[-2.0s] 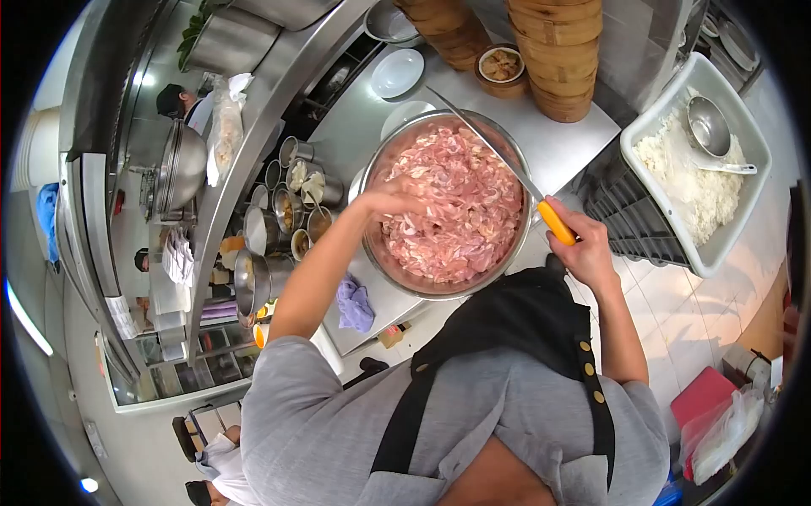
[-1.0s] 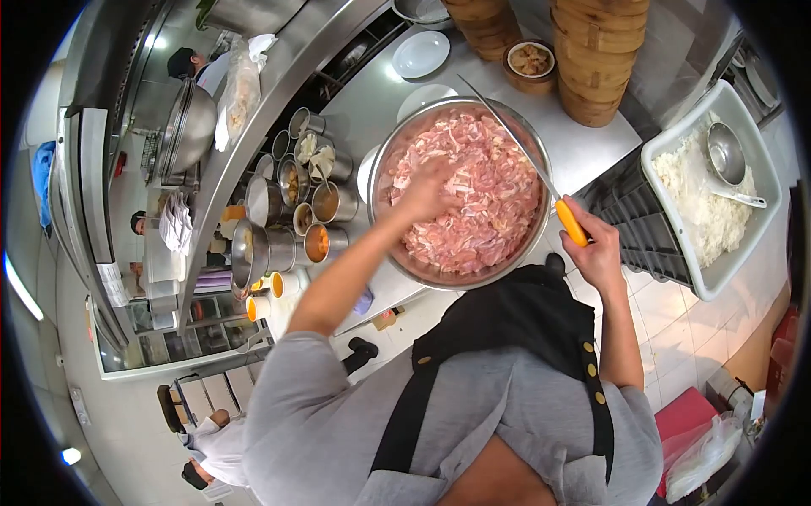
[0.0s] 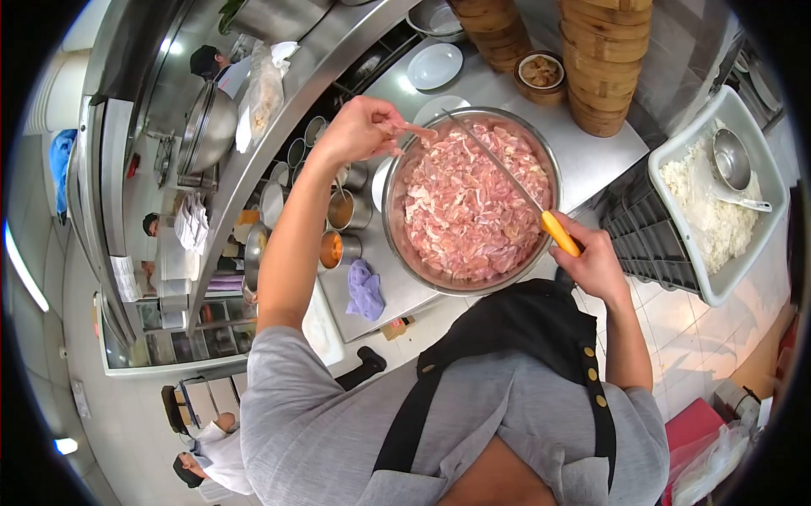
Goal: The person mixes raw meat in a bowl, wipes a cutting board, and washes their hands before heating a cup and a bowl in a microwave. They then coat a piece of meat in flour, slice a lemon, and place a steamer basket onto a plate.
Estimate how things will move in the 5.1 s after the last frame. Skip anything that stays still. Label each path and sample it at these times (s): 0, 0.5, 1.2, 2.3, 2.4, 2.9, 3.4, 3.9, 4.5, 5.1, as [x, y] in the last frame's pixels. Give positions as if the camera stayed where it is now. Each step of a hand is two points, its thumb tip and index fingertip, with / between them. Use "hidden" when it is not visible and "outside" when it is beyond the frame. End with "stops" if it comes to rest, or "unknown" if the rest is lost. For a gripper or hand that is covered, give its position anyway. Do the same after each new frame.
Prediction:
knife with yellow handle: [520, 190] [539, 199] [547, 195] [589, 213] [587, 209] [495, 169] [564, 195] [486, 182] [545, 213] [603, 237]
handful of raw meat: [418, 132] [438, 211] [433, 193] hidden hidden hidden hidden hidden hidden hidden
left hand: [401, 131]/[402, 126] [448, 207]/[424, 186] [441, 202]/[442, 182] [472, 199]/[465, 163] [461, 215]/[452, 179] [432, 208]/[420, 192] [403, 232]/[398, 217] [481, 228]/[493, 207] [486, 201]/[494, 180] unknown
right hand: [559, 246]/[556, 209] [566, 254]/[565, 218] [578, 247]/[575, 211] [607, 265]/[610, 229] [606, 261]/[609, 225] [532, 223]/[521, 186] [584, 274]/[579, 240] [498, 262]/[500, 235] [556, 287]/[549, 251] [619, 330]/[632, 295]

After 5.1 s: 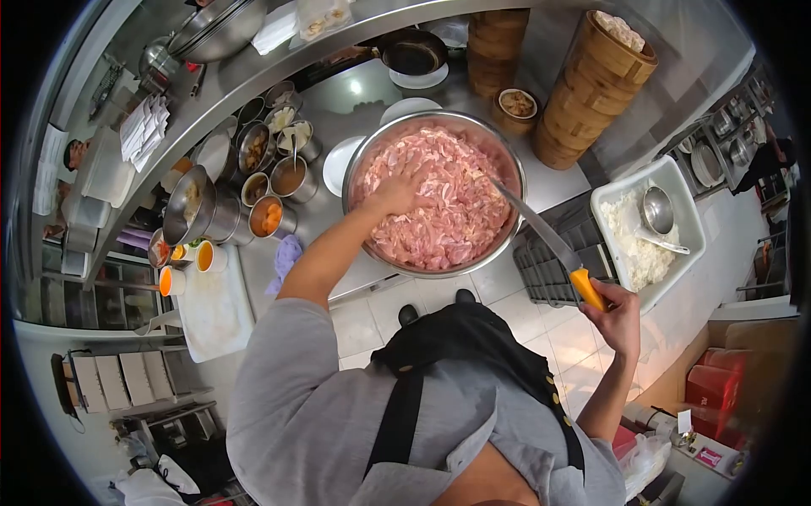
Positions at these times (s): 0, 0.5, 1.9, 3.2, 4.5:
knife with yellow handle: [554, 243] [547, 228] [458, 208] stops
right hand: [585, 306]/[595, 277] [575, 284]/[581, 261] [450, 91]/[447, 81] [432, 75]/[436, 67] [424, 73]/[426, 72]

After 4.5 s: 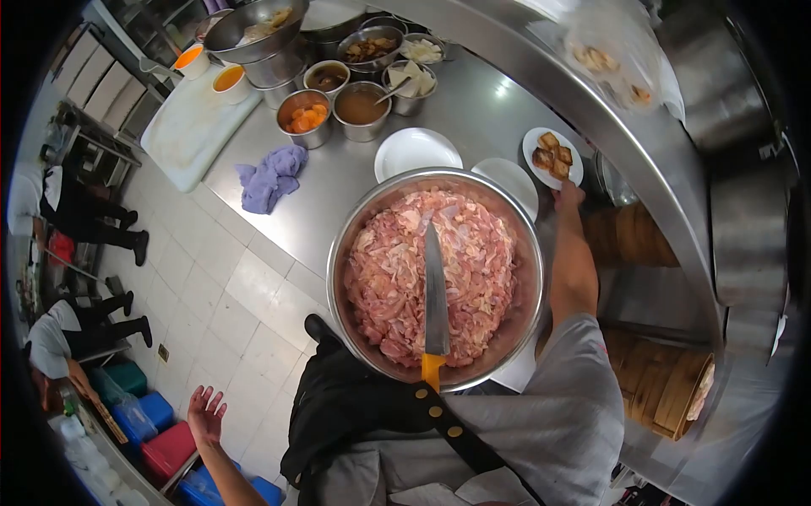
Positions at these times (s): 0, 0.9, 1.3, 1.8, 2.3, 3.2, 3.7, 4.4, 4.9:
small white plate for fried pieces: [553, 158] [151, 292] [109, 430] [109, 442] hidden hidden hidden hidden hidden
lavender wiping cloth: [271, 178] [271, 178] [271, 178] [271, 178] [271, 178] [263, 175] [169, 129] [176, 131] [140, 95]
left hand: [197, 391]/[200, 383] [194, 457]/[196, 452] [217, 502]/[219, 497] [224, 505]/[231, 496] [193, 486]/[205, 485] [108, 279]/[111, 272] [179, 394]/[183, 390] [121, 285]/[126, 280] [136, 114]/[137, 102]
right hand: [563, 173]/[565, 173] [156, 299]/[155, 279] [103, 422]/[100, 415] [106, 435]/[102, 428] [140, 473]/[144, 473] [249, 161]/[271, 151] [161, 121]/[162, 112] [173, 130]/[177, 118] [173, 207]/[183, 190]

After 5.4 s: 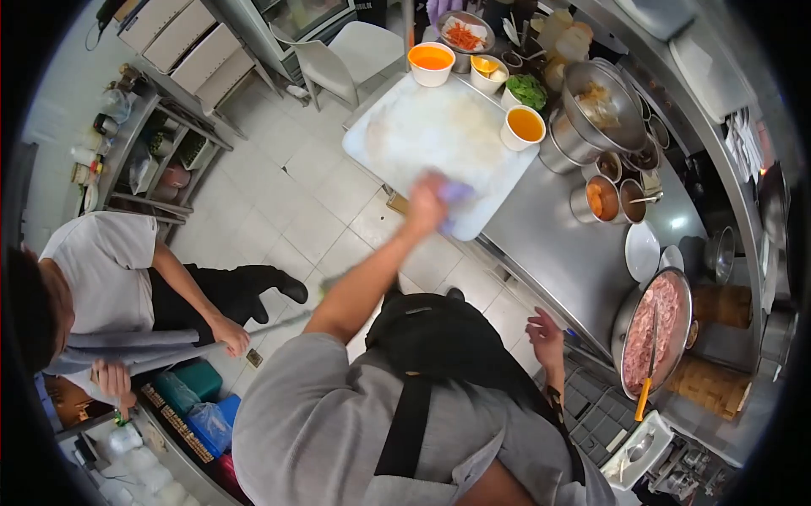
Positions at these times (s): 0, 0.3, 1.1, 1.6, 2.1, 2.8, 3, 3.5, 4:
lavender wiping cloth: [450, 200] [403, 152] [452, 126] [334, 124] [297, 55] [270, 48] [237, 67] [175, 120] [265, 13]
steel scrap bowl: [601, 106] [601, 106] [601, 106] [601, 106] [607, 111] [337, 56] [331, 26] outside outside
white plastic chair: [345, 58] [345, 58] [345, 58] [345, 58] [345, 58] [330, 52] [301, 68] [249, 103] [269, 40]
left hand: [434, 192]/[441, 173] [408, 148]/[408, 131] [461, 154]/[466, 140] [333, 148]/[337, 135] [391, 159]/[409, 158] [291, 51]/[292, 54] [258, 75]/[258, 77] [180, 120]/[174, 125] [262, 37]/[256, 43]
right hand: [529, 325]/[537, 307] [554, 338]/[559, 323] [608, 190]/[613, 177] [543, 183]/[548, 179] [612, 141]/[599, 138] [341, 80]/[350, 83] [336, 44]/[341, 46] outside outside

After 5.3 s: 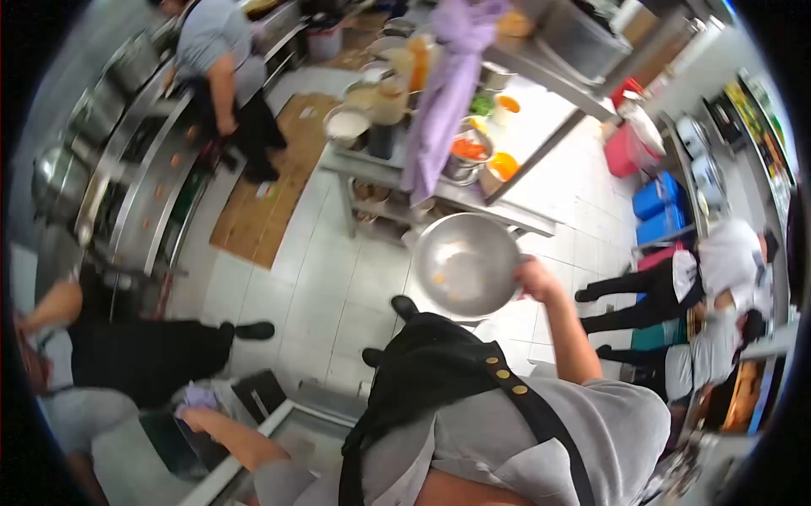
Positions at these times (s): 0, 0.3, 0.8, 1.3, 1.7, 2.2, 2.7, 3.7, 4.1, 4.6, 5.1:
lavender wiping cloth: [198, 401] [229, 337] [304, 271] [204, 291] [162, 262] [103, 302] [107, 364] [47, 338] [43, 327] [45, 318] [44, 327]
steel scrap bowl: [468, 264] [591, 159] [539, 94] [487, 45] hidden hidden hidden hidden hidden hidden hidden
left hand: [175, 397]/[182, 393] [202, 329]/[208, 322] [276, 250]/[280, 251] [185, 276]/[191, 276] [146, 260]/[148, 260] [92, 303]/[95, 303] [101, 357]/[104, 361] [45, 324]/[43, 321] [44, 315]/[46, 317] [40, 309]/[44, 307] [45, 319]/[47, 317]
right hand: [514, 269]/[509, 263] [604, 186]/[603, 186] [532, 77]/[529, 75] [500, 120]/[503, 117] [340, 185]/[345, 183] [127, 227]/[126, 227] [124, 197]/[128, 192] [50, 307]/[51, 305] [35, 324]/[36, 324] [41, 318]/[44, 320] [40, 325]/[44, 324]

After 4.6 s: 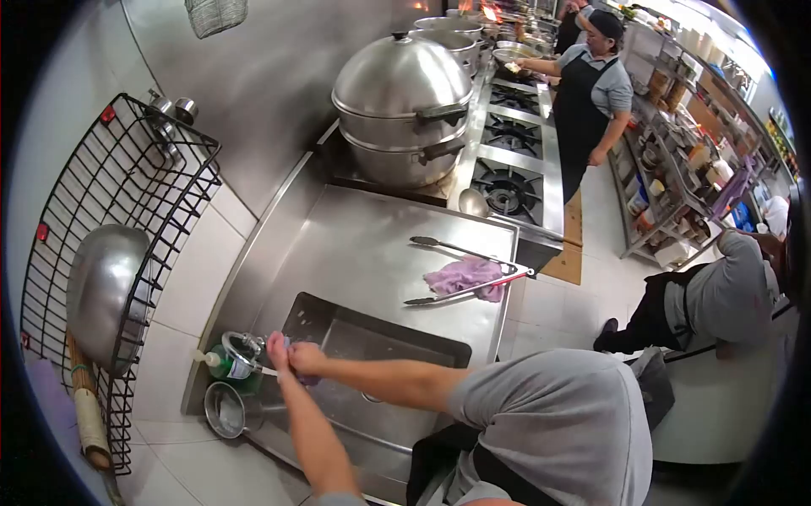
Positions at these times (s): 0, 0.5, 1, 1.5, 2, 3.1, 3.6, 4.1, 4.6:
lavender wiping cloth: [289, 353] [284, 374] [288, 358] [286, 349] [280, 372] [311, 376] [280, 365] [283, 364] [379, 372]
left hand: [267, 332]/[273, 330] [284, 354]/[295, 350] [272, 347]/[276, 343] [275, 340]/[284, 331] [274, 355]/[276, 364] [304, 352]/[297, 344] [268, 363]/[271, 349] [271, 345]/[274, 348] [360, 349]/[359, 358]
right hand: [283, 353]/[289, 356] [277, 368]/[285, 366] [271, 343]/[267, 357] [276, 336]/[281, 334] [269, 351]/[262, 371] [302, 346]/[303, 344] [277, 346]/[282, 342] [280, 344]/[274, 350] [357, 358]/[362, 375]

